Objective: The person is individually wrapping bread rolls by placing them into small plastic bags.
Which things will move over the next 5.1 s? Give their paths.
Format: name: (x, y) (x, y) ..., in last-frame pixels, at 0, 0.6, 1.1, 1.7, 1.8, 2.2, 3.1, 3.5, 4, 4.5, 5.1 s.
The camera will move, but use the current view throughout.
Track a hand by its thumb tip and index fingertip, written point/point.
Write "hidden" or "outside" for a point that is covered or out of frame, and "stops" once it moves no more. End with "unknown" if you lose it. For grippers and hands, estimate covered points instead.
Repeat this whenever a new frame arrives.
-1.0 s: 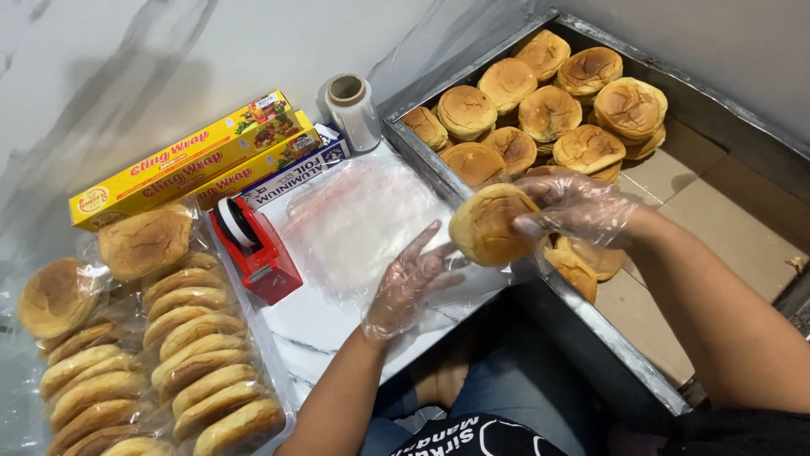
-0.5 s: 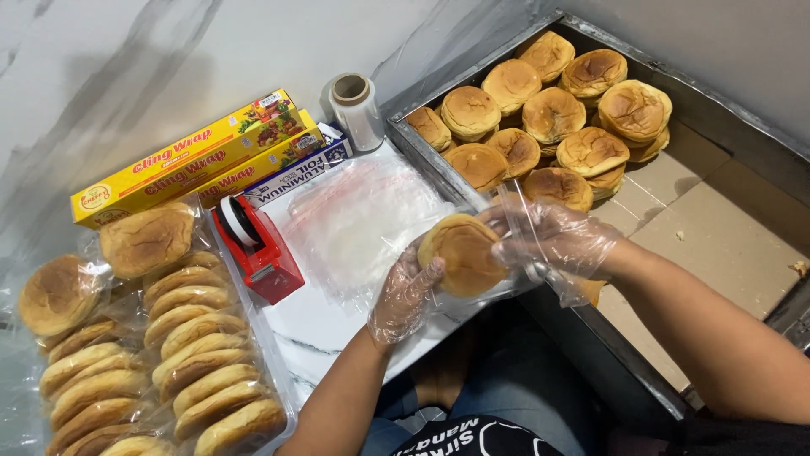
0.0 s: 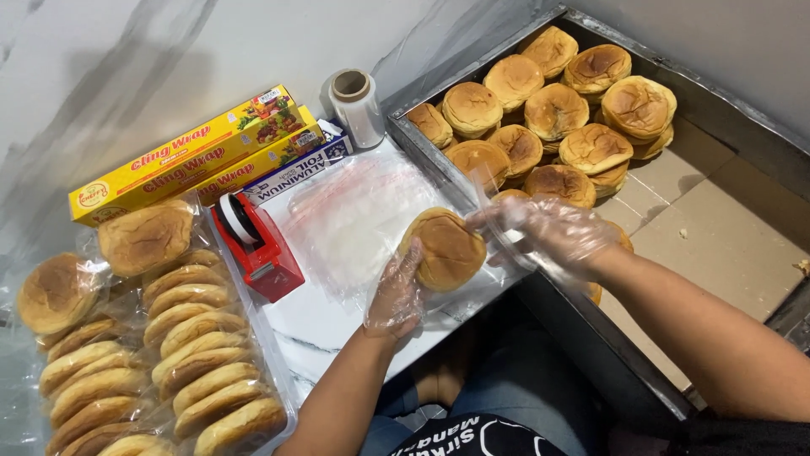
bread roll in a clear plastic bag: (443, 250) (450, 258) (417, 243) (470, 241) (475, 253) (462, 261) (453, 254) (415, 263) (420, 257) (400, 259) (400, 298)
left hand: (416, 236)/(434, 222) (425, 248)/(436, 220) (389, 237)/(389, 208) (403, 233)/(385, 210) (413, 238)/(405, 217) (393, 234)/(411, 230) (378, 234)/(398, 229) (371, 240)/(385, 235) (374, 226)/(376, 227) (371, 328)/(374, 310) (373, 361)/(370, 358)
right hand: (502, 199)/(475, 218) (493, 223)/(490, 217) (523, 162)/(506, 153) (489, 218)/(483, 209) (488, 228)/(487, 218) (475, 226)/(484, 195) (490, 209)/(489, 208) (450, 254)/(446, 242) (467, 230)/(467, 222) (456, 262)/(453, 259) (454, 304)/(447, 305)

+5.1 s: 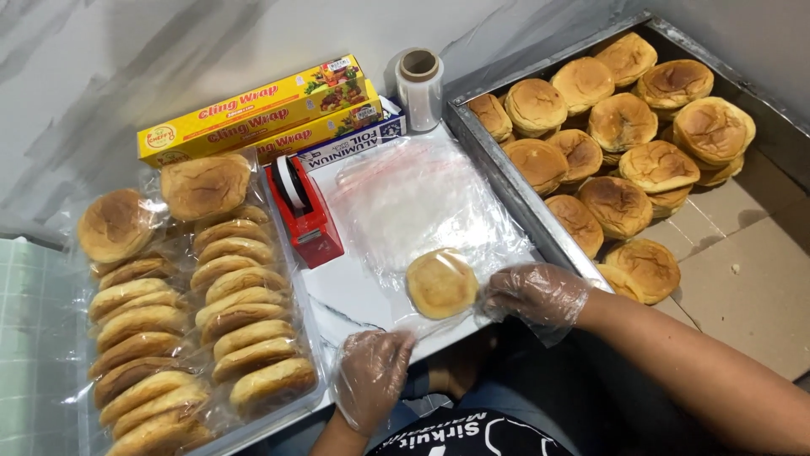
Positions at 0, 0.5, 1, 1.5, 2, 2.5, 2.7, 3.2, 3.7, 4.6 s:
bread roll in a clear plastic bag: (442, 284) (445, 290) (445, 292) (438, 296) (438, 269) (422, 342) (425, 350) (413, 336) (424, 341) (376, 332)
left hand: (410, 340)/(405, 337) (404, 319)/(393, 331) (404, 317)/(393, 322) (403, 318)/(393, 320) (377, 322)/(337, 286) (440, 366)/(438, 307) (444, 370)/(448, 319) (418, 339)/(426, 307) (434, 344)/(433, 316) (375, 335)/(377, 301)
right hand: (495, 299)/(486, 299) (488, 282)/(499, 285) (485, 266)/(486, 254) (457, 341)/(417, 299) (457, 281)/(412, 250) (437, 348)/(417, 350) (437, 352)/(425, 369) (434, 300)/(407, 289) (464, 247)/(441, 227) (445, 347)/(422, 317)

